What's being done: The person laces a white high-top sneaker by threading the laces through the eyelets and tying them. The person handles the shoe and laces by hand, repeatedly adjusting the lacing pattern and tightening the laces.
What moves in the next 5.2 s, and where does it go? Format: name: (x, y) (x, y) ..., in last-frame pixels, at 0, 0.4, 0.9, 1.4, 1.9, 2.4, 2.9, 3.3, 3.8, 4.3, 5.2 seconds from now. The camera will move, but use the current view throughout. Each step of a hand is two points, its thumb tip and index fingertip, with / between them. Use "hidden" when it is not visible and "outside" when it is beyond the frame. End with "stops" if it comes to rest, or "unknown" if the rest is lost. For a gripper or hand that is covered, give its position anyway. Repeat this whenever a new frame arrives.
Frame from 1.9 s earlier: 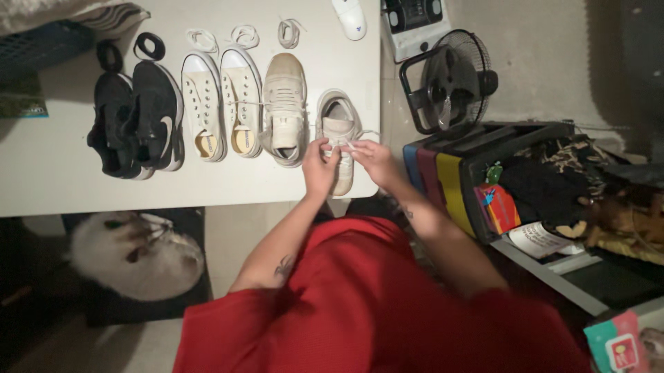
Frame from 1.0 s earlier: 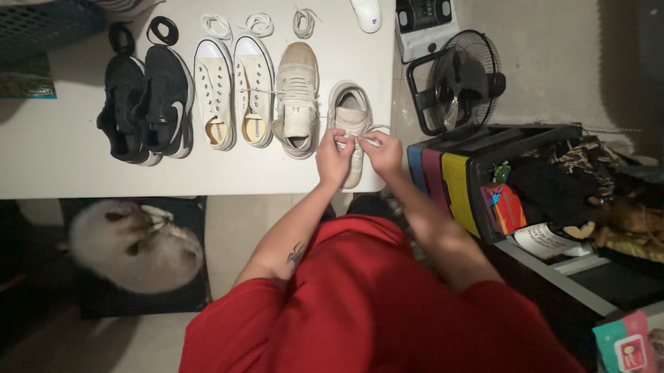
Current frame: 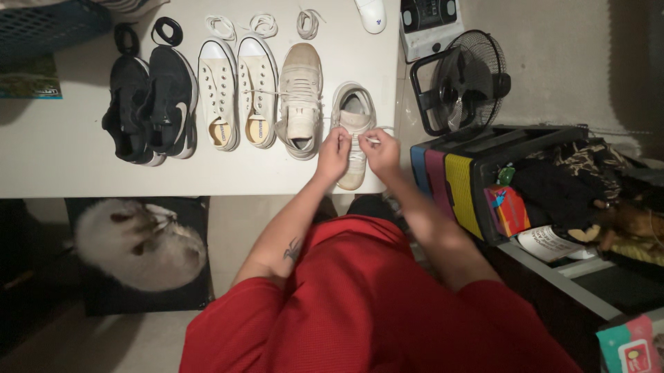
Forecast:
white shoelace: (357, 140) (354, 141) (355, 142) (356, 140) (356, 139) (355, 137) (356, 136) (355, 136) stops
left hand: (348, 137)/(346, 136) (349, 139)/(347, 136) (349, 140)/(348, 134) (352, 140)/(349, 135) (350, 138)/(350, 134) (349, 129)/(349, 133) (347, 131)/(345, 128) (346, 132)/(344, 131) (300, 90)/(304, 93) (255, 73)/(232, 56) (327, 116)/(323, 106)

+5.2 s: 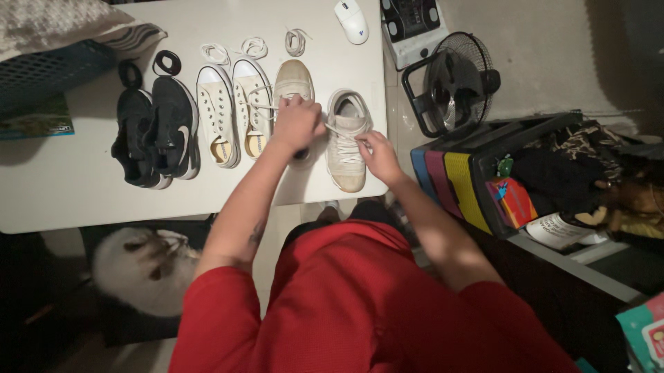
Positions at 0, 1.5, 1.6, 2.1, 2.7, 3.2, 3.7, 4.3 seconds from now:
left hand: (321, 127)/(316, 118) (314, 118)/(311, 108) (322, 131)/(321, 119) (326, 136)/(325, 135) (328, 144)/(328, 135) (326, 140)/(326, 129) (331, 140)/(332, 132) (331, 142)/(328, 137)

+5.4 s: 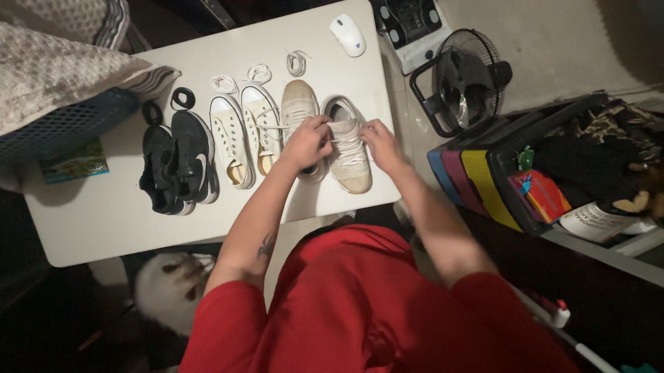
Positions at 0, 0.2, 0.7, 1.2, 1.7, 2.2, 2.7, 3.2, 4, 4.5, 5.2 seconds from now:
right hand: (363, 139)/(361, 135) (373, 132)/(367, 128) (364, 140)/(364, 134) (365, 136)/(366, 133) (364, 145)/(365, 140) (366, 142)/(366, 140) (353, 148)/(353, 143) (365, 141)/(364, 138) (357, 146)/(356, 139) (365, 139)/(358, 136) (358, 143)/(360, 137)

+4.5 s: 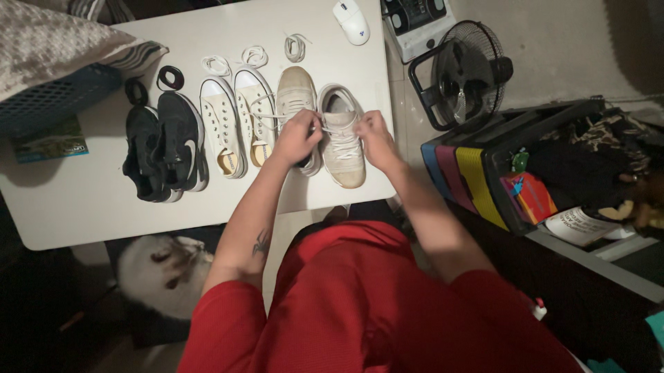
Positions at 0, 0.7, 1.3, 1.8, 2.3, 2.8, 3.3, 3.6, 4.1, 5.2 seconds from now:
white high-top sneaker: (341, 136) (341, 136) (349, 133) (382, 126) (385, 144) (405, 181) (395, 176) (395, 171) (400, 171) (415, 162)
white shoelace: (342, 139) (344, 140) (352, 142) (382, 132) (392, 168) (418, 229) (407, 217) (398, 217) (404, 203) (429, 194)
left hand: (319, 127)/(316, 123) (321, 130)/(317, 126) (347, 130)/(341, 105) (357, 110)/(351, 91) (390, 180)/(362, 129) (398, 220)/(400, 158) (387, 214)/(392, 154) (390, 212)/(375, 144) (396, 216)/(381, 141) (408, 202)/(400, 135)
right hand: (365, 131)/(359, 128) (358, 136)/(360, 129) (363, 138)/(368, 119) (386, 144)/(404, 109) (433, 187)/(437, 158) (447, 211)/(458, 207) (464, 197)/(458, 188) (442, 192)/(457, 197) (451, 187)/(466, 177) (490, 183)/(499, 165)

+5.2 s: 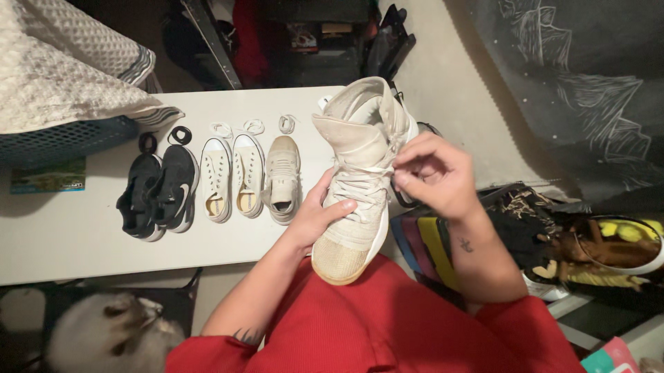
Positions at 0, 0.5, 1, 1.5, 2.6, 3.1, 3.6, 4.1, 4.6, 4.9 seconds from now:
white high-top sneaker: (360, 180) (361, 182) (366, 178) (366, 175) (357, 169) (357, 167) (349, 160) (361, 167) (362, 169) (370, 171)
white shoelace: (364, 181) (365, 185) (368, 182) (365, 181) (350, 175) (353, 173) (348, 172) (355, 170) (362, 172) (370, 174)
left hand: (354, 204)/(351, 166) (358, 207)/(347, 166) (364, 204)/(340, 160) (366, 201)/(338, 150) (360, 193)/(324, 146) (359, 191)/(324, 145) (357, 187)/(310, 141) (361, 192)/(331, 148) (361, 193)/(334, 153) (369, 198)/(343, 156)
right hand: (399, 173)/(401, 159) (390, 184)/(398, 176) (392, 172)/(402, 168) (390, 173)/(400, 160) (372, 165)/(373, 159) (375, 169)/(383, 161) (374, 161)/(386, 157) (375, 170)/(377, 168) (383, 171)/(420, 118) (376, 178)/(408, 121)

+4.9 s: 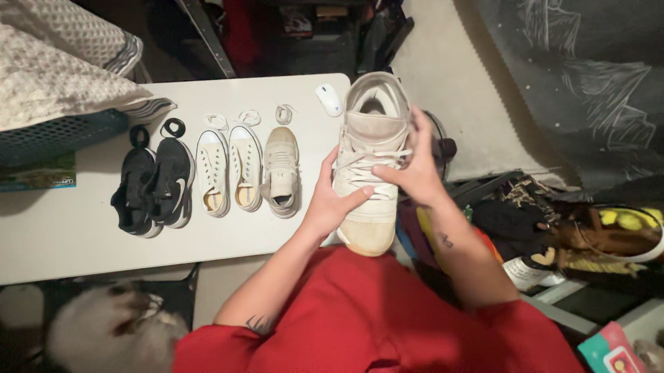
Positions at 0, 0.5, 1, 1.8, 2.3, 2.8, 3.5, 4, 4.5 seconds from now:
white high-top sneaker: (371, 164) (378, 166) (377, 169) (375, 174) (372, 177) (366, 175) (367, 177) (366, 181) (363, 184)
white shoelace: (371, 167) (380, 169) (382, 171) (379, 175) (378, 178) (368, 175) (371, 179) (367, 180) (360, 182)
left hand: (371, 192)/(343, 147) (371, 170)/(365, 155) (372, 164)/(368, 160) (367, 165)/(359, 159) (352, 164)/(358, 156) (358, 154)/(353, 165) (359, 160)/(356, 156) (344, 161)/(341, 155) (317, 155)/(313, 150)
right hand: (378, 171)/(410, 111) (381, 168)/(388, 132) (381, 169)/(375, 143) (380, 172)/(375, 144) (378, 174)/(373, 143) (371, 175)/(375, 140) (372, 177)/(371, 145) (369, 182)/(368, 146) (368, 185)/(358, 150)

